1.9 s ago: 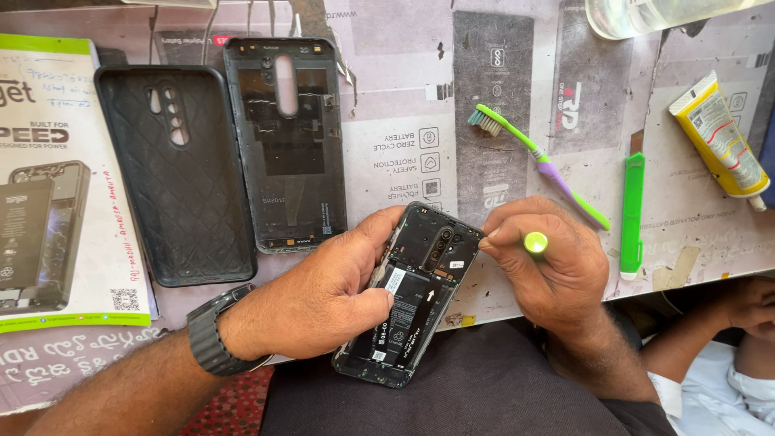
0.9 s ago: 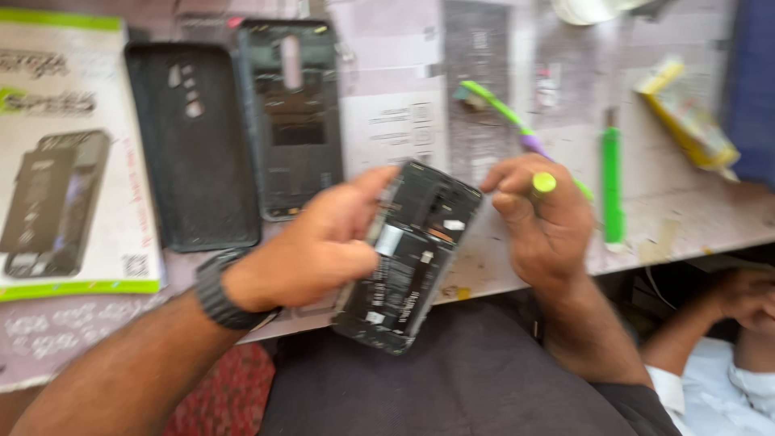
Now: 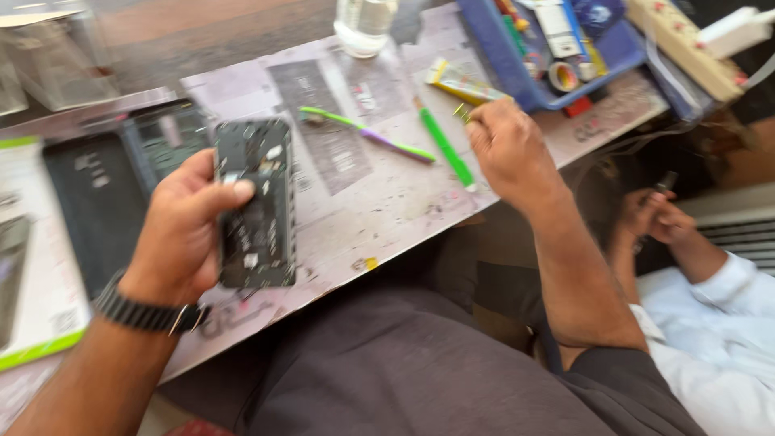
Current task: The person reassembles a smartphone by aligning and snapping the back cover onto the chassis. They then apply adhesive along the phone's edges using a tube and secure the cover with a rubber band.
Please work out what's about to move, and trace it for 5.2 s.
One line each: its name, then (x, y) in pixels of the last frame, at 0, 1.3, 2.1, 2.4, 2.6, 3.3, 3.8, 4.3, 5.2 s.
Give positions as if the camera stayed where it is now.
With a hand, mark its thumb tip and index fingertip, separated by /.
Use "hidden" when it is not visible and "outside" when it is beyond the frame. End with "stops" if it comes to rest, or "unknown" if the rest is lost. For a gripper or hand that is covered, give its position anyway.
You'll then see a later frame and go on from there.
black smartphone: (256, 202) (208, 210) (1, 289) (32, 288) (72, 277) (225, 205) (234, 209) (244, 200) (223, 192)
dark phone back cover: (170, 139) (170, 139) (213, 191) (245, 186) (270, 173) (321, 166) (319, 182) (322, 164) (281, 156)
yellow-green screwdriver: (464, 114) (414, 141) stops
left hand: (249, 186)/(255, 152) (140, 179)/(220, 148) outside outside/(28, 218) outside/(60, 200) (170, 169)/(243, 158) (206, 188)/(258, 164) (203, 168)/(265, 152) (98, 180)/(235, 132)
right hand: (468, 124)/(473, 116) (382, 167)/(381, 149) (208, 210)/(186, 172) (242, 190)/(223, 154) (272, 176)/(258, 138) (332, 179)/(308, 161) (327, 193)/(313, 144) (337, 180)/(317, 159) (270, 229)/(276, 142)

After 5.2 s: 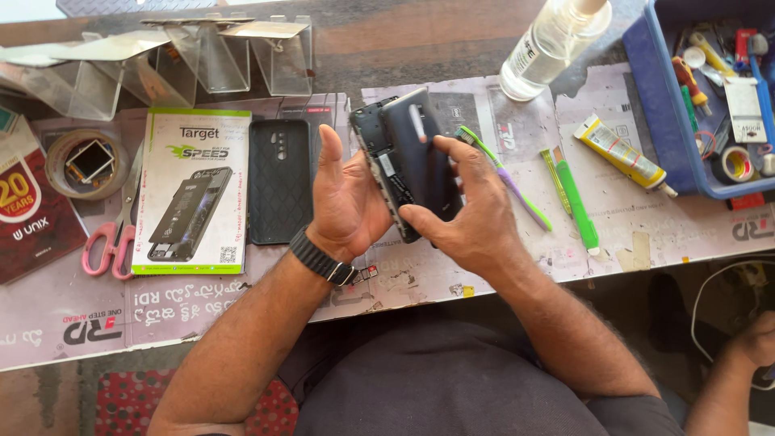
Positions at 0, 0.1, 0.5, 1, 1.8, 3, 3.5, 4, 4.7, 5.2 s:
black smartphone: (387, 167) (385, 170) (381, 160) (372, 175) (380, 166) (382, 162) (433, 190) (430, 202) (428, 207) (446, 204)
dark phone back cover: (423, 157) (401, 160) (367, 161) (363, 169) (353, 168) (373, 160) (435, 187) (432, 194) (427, 197) (456, 195)
left hand: (313, 128)/(414, 123) (310, 133)/(408, 122) (308, 144)/(396, 127) (311, 146)/(385, 126) (326, 153)/(403, 146) (381, 165)/(382, 120) (384, 173)/(380, 154) (385, 203)/(386, 182) (384, 209)/(383, 191) (429, 214)/(427, 196)
right hand: (407, 212)/(442, 141) (394, 210)/(424, 137) (379, 206)/(401, 141) (384, 206)/(406, 145) (373, 207)/(399, 154) (410, 226)/(432, 171) (461, 223)/(477, 208) (466, 219)/(478, 204) (463, 223)/(469, 207) (460, 220)/(469, 199)

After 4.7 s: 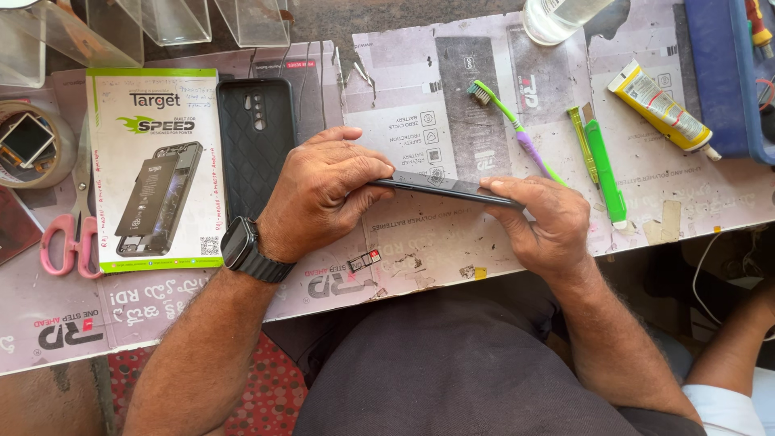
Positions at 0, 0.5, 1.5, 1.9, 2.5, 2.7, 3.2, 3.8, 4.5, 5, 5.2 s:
black smartphone: (442, 189) (463, 186) (487, 181) (492, 194) (492, 212) (486, 200) (464, 195) (452, 196) (501, 196) (503, 196) (506, 200)
dark phone back cover: (442, 193) (462, 193) (486, 185) (491, 197) (491, 214) (485, 202) (464, 196) (452, 198) (501, 203) (504, 205) (507, 206)
left hand: (391, 194)/(389, 175) (444, 199)/(441, 178) (451, 191)/(457, 168) (483, 208)/(486, 175) (484, 227)/(483, 196) (471, 211)/(469, 180) (442, 208)/(439, 179) (438, 206)/(434, 188) (489, 211)/(481, 186) (495, 213)/(492, 191) (493, 209)/(491, 192)
right hand: (482, 204)/(490, 186) (480, 202)/(490, 178) (503, 199)/(507, 166) (483, 206)/(499, 177) (483, 229)/(502, 191) (465, 228)/(499, 180) (478, 203)/(492, 186) (458, 208)/(475, 188) (495, 216)/(510, 188) stops

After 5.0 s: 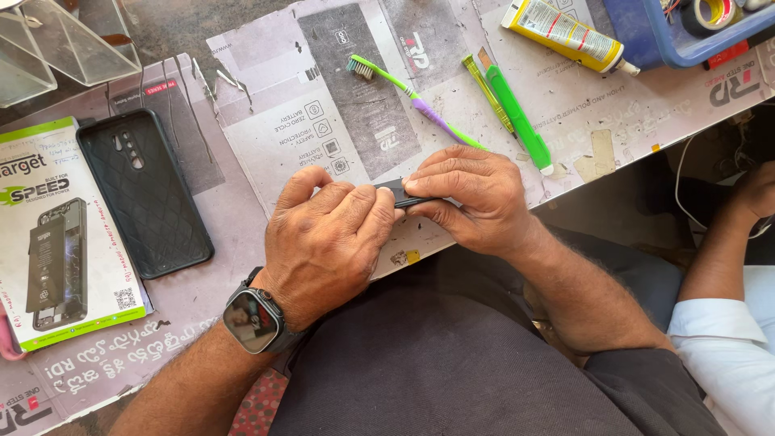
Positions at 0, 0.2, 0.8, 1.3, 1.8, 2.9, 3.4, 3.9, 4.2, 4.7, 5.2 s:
black smartphone: (402, 194) (407, 196) (409, 192) (407, 223) (395, 226) (350, 196) (350, 192) (380, 184) (380, 183) (374, 185) (324, 156)
dark phone back cover: (407, 202) (411, 202) (412, 197) (412, 232) (395, 231) (350, 197) (350, 193) (380, 185) (380, 184) hidden hidden
left hand: (399, 214)/(386, 194) (395, 211)/(385, 196) (386, 212)/(376, 198) (410, 253)/(394, 223) (383, 242)/(369, 217) (329, 214)/(313, 189) (327, 207)/(321, 190) (330, 198)/(322, 181) (326, 195)/(321, 178) (311, 184)/(272, 135) (280, 161)/(273, 132)
right hand: (405, 215)/(411, 186) (408, 215)/(412, 187) (425, 219)/(423, 172) (423, 227)/(424, 199) (408, 247)/(399, 199) (382, 201)/(386, 183) (381, 202)/(385, 179) (432, 192)/(433, 171) (437, 195)/(445, 179) (421, 200)/(419, 180) (421, 207)/(386, 159)

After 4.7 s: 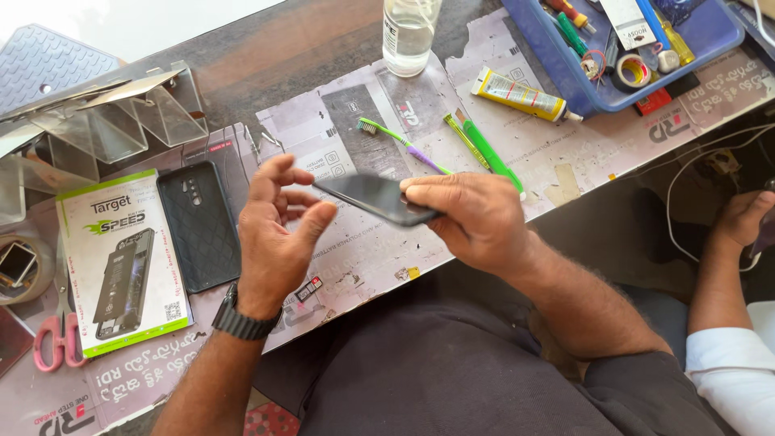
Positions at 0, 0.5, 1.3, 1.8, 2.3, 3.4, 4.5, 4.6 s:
black smartphone: (379, 199) (339, 181) (328, 199) (371, 191) (373, 198) (391, 207) (387, 199) (386, 199)
SIM card tray: (309, 288) (309, 288) (309, 288) (309, 288) (320, 288) hidden (330, 188) (328, 188)
left hand: (327, 202)/(298, 164) (303, 185)/(298, 163) (289, 196)/(290, 173) (323, 242)/(318, 227) (325, 296)/(317, 283) (307, 215)/(304, 216) (328, 187)/(330, 184) (327, 188)/(329, 185)
right hand: (417, 212)/(415, 193) (417, 222)/(389, 184) (384, 239)/(376, 213) (398, 213)/(380, 188) (396, 212)/(382, 193) (407, 200)/(381, 198) (397, 195)/(375, 182) (396, 195)/(375, 177)

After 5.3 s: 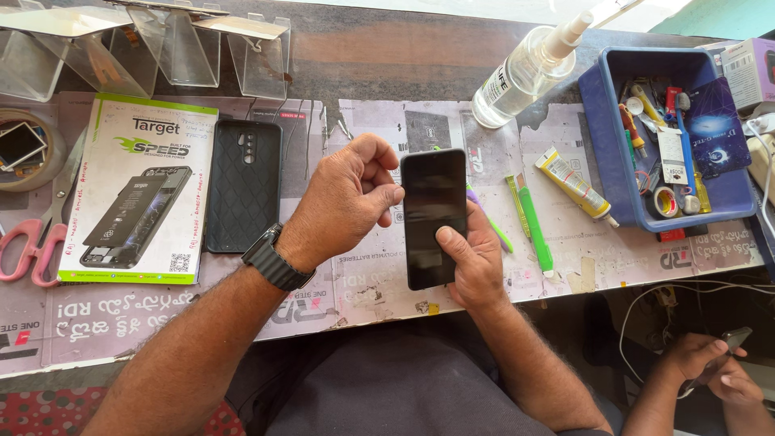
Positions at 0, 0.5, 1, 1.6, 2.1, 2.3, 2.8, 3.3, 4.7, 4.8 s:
black smartphone: (435, 218) (437, 217) (442, 225) (438, 227) (445, 232) (448, 231) (433, 212) (419, 219) (335, 292) (336, 292)
left hand: (401, 190)/(395, 173) (409, 193)/(411, 143) (405, 194)/(426, 147) (413, 192)/(422, 154) (420, 195)/(424, 158) (422, 191)/(426, 157) (433, 204)/(442, 172) (406, 208)/(410, 177) (314, 275)/(308, 253) (312, 275)/(306, 253)
right hand: (441, 231)/(441, 197) (444, 231)/(441, 195) (458, 228)/(434, 195) (456, 229)/(427, 200) (460, 223)/(415, 209) (460, 220)/(410, 210) (441, 229)/(443, 194) (462, 260)/(384, 233) (375, 327)/(297, 287) (375, 328)/(298, 284)

